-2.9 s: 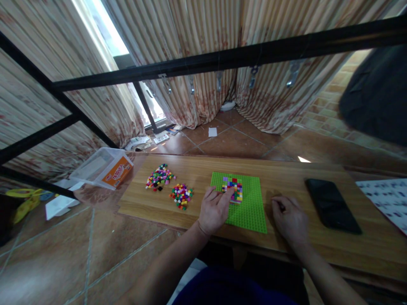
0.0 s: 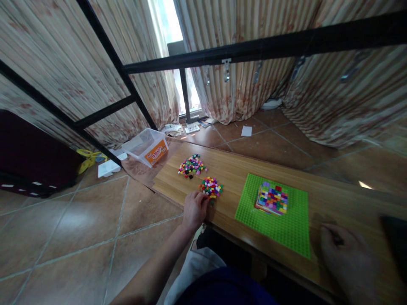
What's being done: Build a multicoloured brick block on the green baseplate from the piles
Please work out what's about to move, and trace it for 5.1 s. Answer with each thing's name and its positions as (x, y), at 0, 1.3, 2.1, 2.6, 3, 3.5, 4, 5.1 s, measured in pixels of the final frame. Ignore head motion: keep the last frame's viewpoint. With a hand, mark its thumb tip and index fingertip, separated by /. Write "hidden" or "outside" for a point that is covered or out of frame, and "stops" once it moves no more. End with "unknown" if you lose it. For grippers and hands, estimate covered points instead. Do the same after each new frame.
small red brick: (209, 198) (267, 202) (267, 202) (268, 201) hidden hidden hidden hidden
small green brick: hidden hidden hidden hidden hidden hidden (212, 201) (245, 208)
left hand: (207, 199)/(208, 199) (264, 203)/(268, 205) (263, 210)/(268, 203) (264, 210)/(270, 204) (263, 210)/(268, 204) (239, 204)/(243, 203) (210, 207)/(212, 202) (242, 214)/(246, 209)

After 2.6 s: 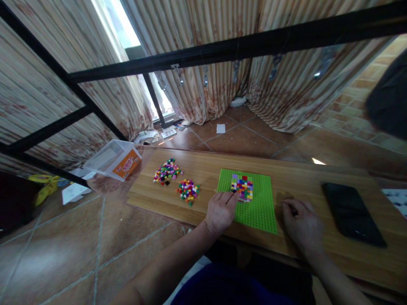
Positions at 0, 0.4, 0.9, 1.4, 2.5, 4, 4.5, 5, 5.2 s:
small green brick: hidden hidden hidden (191, 204) (221, 203) (233, 192) (234, 192) (227, 193) (229, 193)
left hand: (235, 202)/(241, 194) (235, 202)/(239, 195) (214, 201)/(218, 199) (189, 210)/(191, 205) (219, 210)/(222, 204) (232, 197)/(234, 196) (233, 196)/(234, 197) (225, 195)/(228, 193) (227, 196)/(232, 195)

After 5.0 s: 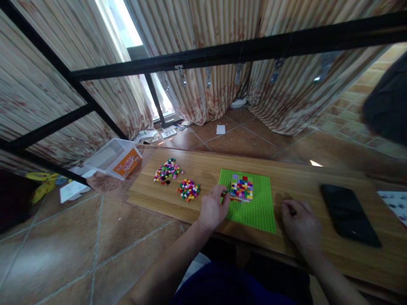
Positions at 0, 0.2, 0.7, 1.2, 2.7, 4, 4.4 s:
small green brick: (227, 192) (230, 193) (236, 191) (231, 188) (234, 189) hidden hidden
small pink brick: hidden hidden hidden hidden hidden (195, 197) (218, 197)
left hand: (226, 195)/(228, 193) (227, 195)/(233, 195) (234, 195)/(240, 194) (230, 197)/(234, 188) (236, 191)/(232, 186) (195, 200)/(196, 201) (218, 198)/(220, 198)

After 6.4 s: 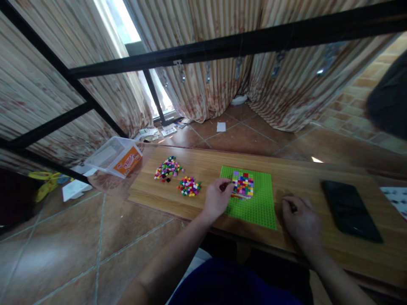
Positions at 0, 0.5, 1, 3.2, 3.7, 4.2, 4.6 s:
left hand: (232, 185)/(233, 184) (233, 185)/(234, 185) (233, 185)/(235, 184) (190, 186)/(189, 178) (183, 188)/(188, 185) stops

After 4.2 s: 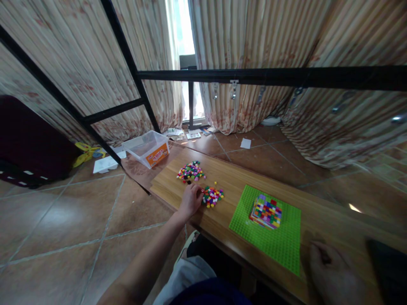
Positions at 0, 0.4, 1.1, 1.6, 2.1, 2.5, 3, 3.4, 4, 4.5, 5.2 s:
small dark brick: (203, 191) (202, 192) (226, 189) (269, 191) (279, 201) (278, 201) hidden hidden hidden hidden hidden
small yellow brick: (216, 183) (216, 183) (216, 183) (216, 183) (216, 183) (216, 183) (216, 183) (216, 183) hidden hidden (273, 198)
left hand: (202, 193)/(203, 194) (200, 193)/(204, 193) (226, 190)/(230, 191) (267, 191)/(270, 195) (278, 200)/(281, 203) (276, 199)/(279, 204) (277, 199)/(277, 204) (276, 199)/(277, 203) (224, 187)/(228, 187) (213, 183)/(214, 184) (270, 197)/(273, 199)

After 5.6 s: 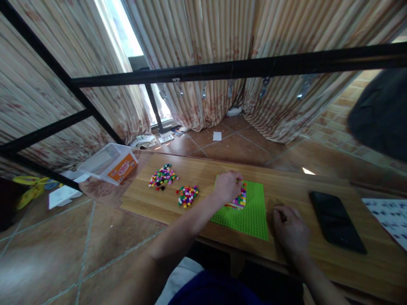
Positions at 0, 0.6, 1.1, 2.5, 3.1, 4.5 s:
left hand: (240, 182)/(243, 183) (241, 183)/(244, 184) (242, 184)/(244, 186) (244, 185)/(244, 186) (233, 182)/(238, 178) (188, 188)/(192, 189)

